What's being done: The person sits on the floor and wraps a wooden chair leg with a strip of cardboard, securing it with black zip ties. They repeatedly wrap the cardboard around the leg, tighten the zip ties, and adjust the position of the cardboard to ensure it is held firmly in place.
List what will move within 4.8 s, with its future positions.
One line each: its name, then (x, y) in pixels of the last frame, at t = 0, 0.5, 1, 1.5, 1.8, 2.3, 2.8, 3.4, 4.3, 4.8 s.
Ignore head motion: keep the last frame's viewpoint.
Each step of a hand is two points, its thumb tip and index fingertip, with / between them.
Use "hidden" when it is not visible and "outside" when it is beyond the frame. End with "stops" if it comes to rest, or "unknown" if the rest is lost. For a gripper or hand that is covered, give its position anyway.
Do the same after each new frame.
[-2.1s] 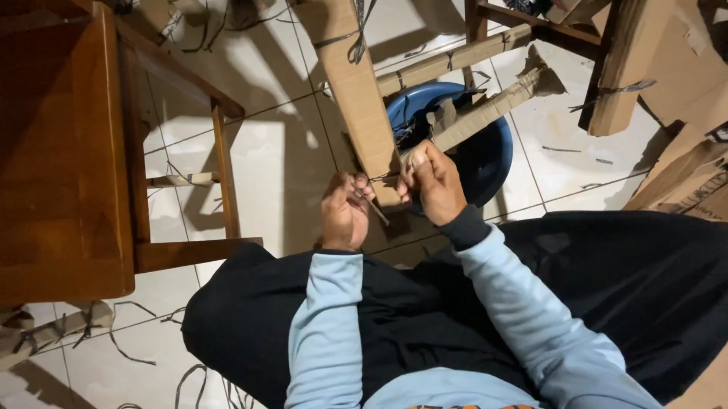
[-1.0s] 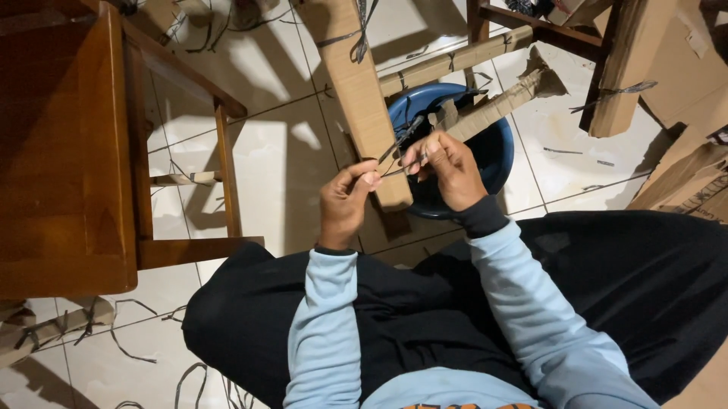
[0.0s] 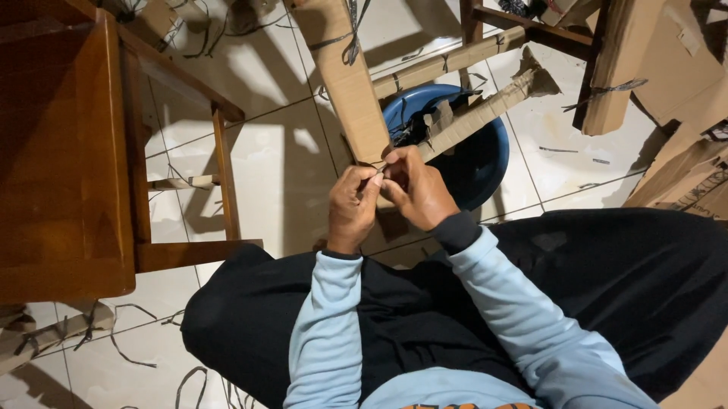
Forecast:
black plastic tie: (381, 169) (377, 173) (377, 175) (376, 176) (375, 175) (377, 182) (376, 183) (376, 178) (388, 170) (385, 178)
left hand: (379, 175)/(379, 176) (369, 174)/(366, 173) (375, 183)/(356, 162) (374, 186)/(359, 160) (370, 184)/(349, 160) (368, 186)/(369, 184) (374, 190)/(373, 180) (373, 183)/(372, 177) (354, 178)/(356, 180) (351, 171)/(348, 177)
right hand: (386, 185)/(391, 162) (378, 181)/(377, 170) (378, 177)/(381, 175) (378, 177)/(378, 174) (378, 178)/(376, 174) (378, 180)/(383, 183) (379, 180)/(382, 179) (380, 176)/(385, 177) (426, 143)/(422, 165) (417, 139)/(414, 157)

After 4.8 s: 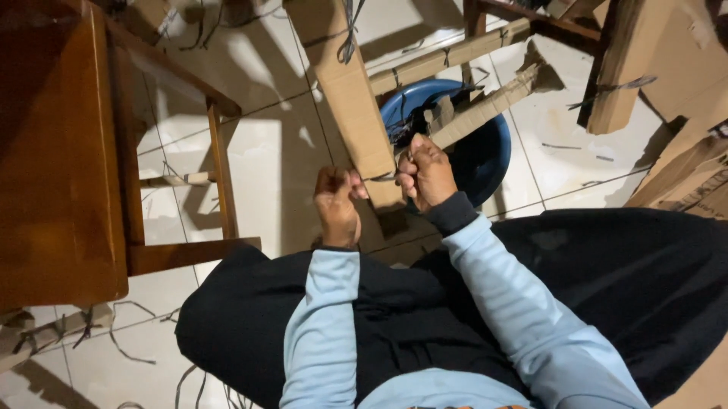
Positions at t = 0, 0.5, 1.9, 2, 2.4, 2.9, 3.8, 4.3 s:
wooden chair with cardboard-wrapped legs: (450, 36) (450, 36) (454, 18) (451, 14) outside outside outside outside
black plastic tie: hidden hidden hidden hidden (439, 73) (385, 80) (373, 109) (356, 101)
left hand: (348, 170)/(345, 176) (358, 163)/(346, 157) (383, 127)/(327, 111) (385, 125)/(327, 112) (305, 106)/(345, 101) (338, 73)/(360, 81) (361, 105)/(371, 85) (360, 102)/(366, 108)
right hand: (415, 136)/(413, 155) (411, 161)/(411, 166) (482, 132)/(479, 136) (485, 123)/(479, 128) (457, 43)/(459, 58) (387, 81)/(385, 88) (377, 130)/(376, 132) (369, 114)/(360, 79)

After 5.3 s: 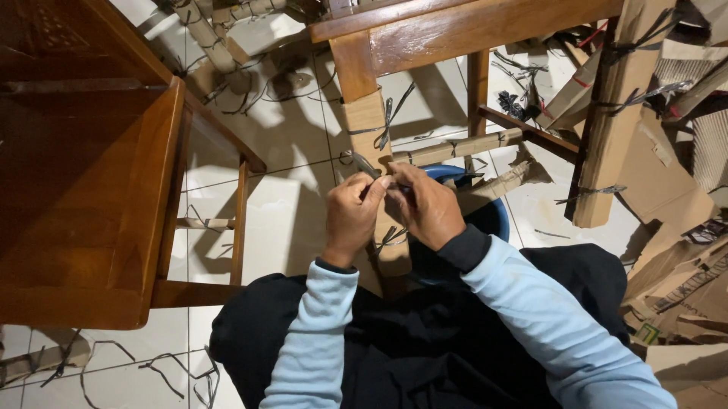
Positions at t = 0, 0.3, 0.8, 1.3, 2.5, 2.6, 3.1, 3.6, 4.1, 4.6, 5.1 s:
black plastic tie: (375, 173) (369, 170) (377, 189) (383, 192) (389, 178) (395, 180) (399, 179) (391, 177) (383, 174) (387, 169) (382, 176)
left hand: (386, 177)/(379, 197) (373, 174)/(363, 168) (364, 200)/(366, 186) (388, 205)/(381, 204) (375, 178)/(375, 174) (385, 185)/(385, 175) (392, 189)/(399, 187) (380, 172)/(381, 172) (372, 174)/(359, 161) (381, 192)/(370, 167) (375, 190)/(370, 173)
right hand: (390, 190)/(392, 164) (381, 198)/(380, 185) (390, 192)/(392, 197) (387, 194)/(390, 197) (417, 166)/(421, 182) (405, 184)/(412, 197) (404, 175)/(388, 156) (402, 182)/(402, 186) (383, 185)/(382, 169) (389, 179)/(387, 175) (387, 191)/(384, 189)

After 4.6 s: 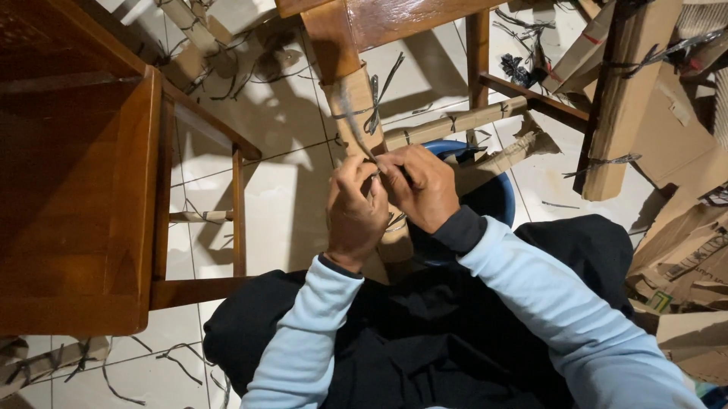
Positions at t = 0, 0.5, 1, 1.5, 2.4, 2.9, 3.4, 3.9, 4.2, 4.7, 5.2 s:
wooden chair with cardboard-wrapped legs: (457, 62) (457, 62) (457, 62) (457, 62) (457, 62) (469, 63) (476, 49) (471, 37) (472, 37) (449, 48) (396, 89)
blue plastic bucket: (454, 203) (454, 203) (454, 203) (454, 203) (454, 203) (450, 203) (492, 214) (569, 213) (561, 211) stops
long torn cardboard strip: (494, 162) (494, 162) (494, 162) (494, 162) (494, 162) (494, 162) (513, 184) (611, 185) (618, 175) stops
left hand: (373, 179)/(359, 154) (367, 178)/(359, 161) (377, 179)/(371, 170) (374, 175)/(369, 173) (378, 186)/(352, 168) (389, 175)/(362, 161) (401, 153)/(370, 148) (392, 142)/(349, 127) (384, 96)/(360, 91) (351, 129)/(321, 116) (302, 190)/(258, 170)
right hand: (380, 166)/(378, 161) (379, 178)/(376, 176) (381, 171)/(383, 173) (378, 175)/(387, 171) (449, 170)/(451, 163) (512, 216)/(533, 207) (543, 230)/(549, 233) (698, 195)/(696, 194) (624, 77)/(658, 45) (583, 110)/(590, 106) (524, 144)/(549, 134)

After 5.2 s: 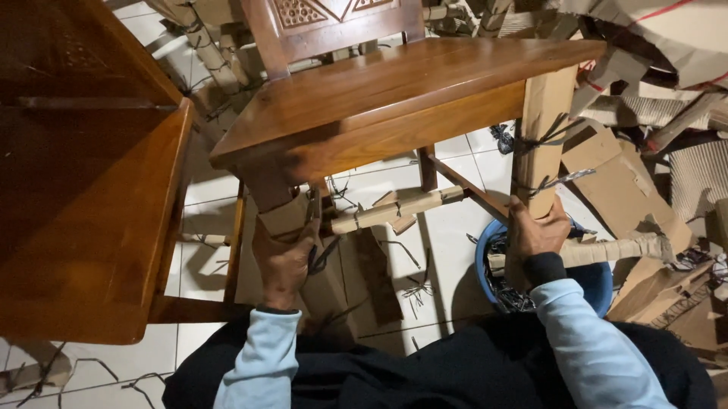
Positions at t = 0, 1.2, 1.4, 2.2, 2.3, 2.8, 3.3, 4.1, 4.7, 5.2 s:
wooden chair with cardboard-wrapped legs: (404, 142) (440, 117) (447, 110) (455, 110) (458, 116) (466, 115) (464, 114) (472, 102) (455, 100) (416, 127)
blue plastic bucket: (544, 270) (544, 270) (544, 270) (544, 270) (544, 270) (558, 271) (576, 309) (531, 269) stops
long torn cardboard strip: (582, 253) (582, 253) (582, 253) (582, 253) (582, 253) (604, 245) (617, 290) hidden hidden hidden
left hand: (313, 220)/(275, 199) (373, 188)/(330, 161) (401, 182)/(342, 143) (532, 200)/(483, 148) (543, 201)/(496, 148) (550, 196)/(508, 140) (575, 196)/(527, 139) (381, 131)/(325, 111) (362, 144)/(358, 144) (344, 176)/(337, 183)
right hand: (509, 199)/(530, 192) (544, 172)/(558, 171) (547, 163)/(561, 166) (553, 174)/(545, 161) (551, 205)/(535, 195) (578, 292)/(607, 296) (645, 296)/(684, 297) (574, 187)/(613, 146) (558, 166)/(604, 134) (537, 193)/(563, 146)

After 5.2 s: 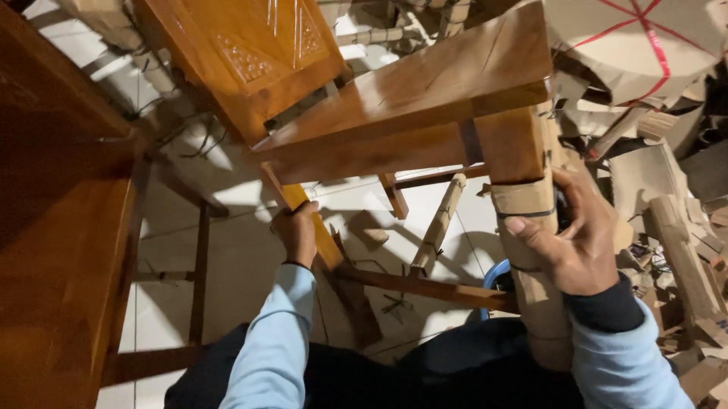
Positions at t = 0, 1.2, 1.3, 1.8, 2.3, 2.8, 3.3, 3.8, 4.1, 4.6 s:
wooden chair with cardboard-wrapped legs: (387, 153) (382, 132) (384, 128) (398, 138) (401, 147) (400, 150) (408, 151) (411, 193) (402, 210) (396, 211)
left hand: (315, 203)/(308, 211) (304, 199)/(300, 205) (298, 198)/(291, 206) (289, 188)/(282, 182) (304, 185)/(295, 192) (312, 165)/(300, 198) (319, 199)/(323, 224) (325, 192)/(328, 218) (327, 216)/(299, 206) (302, 216)/(268, 195)
right hand: (513, 221)/(531, 174) (529, 141)/(528, 118) (534, 138)/(530, 117) (539, 145)/(533, 143) (551, 137)/(544, 142) (562, 138)/(562, 118) (527, 205)/(554, 182) (532, 191)/(554, 172) (477, 271)/(483, 283) (379, 343)/(366, 332)

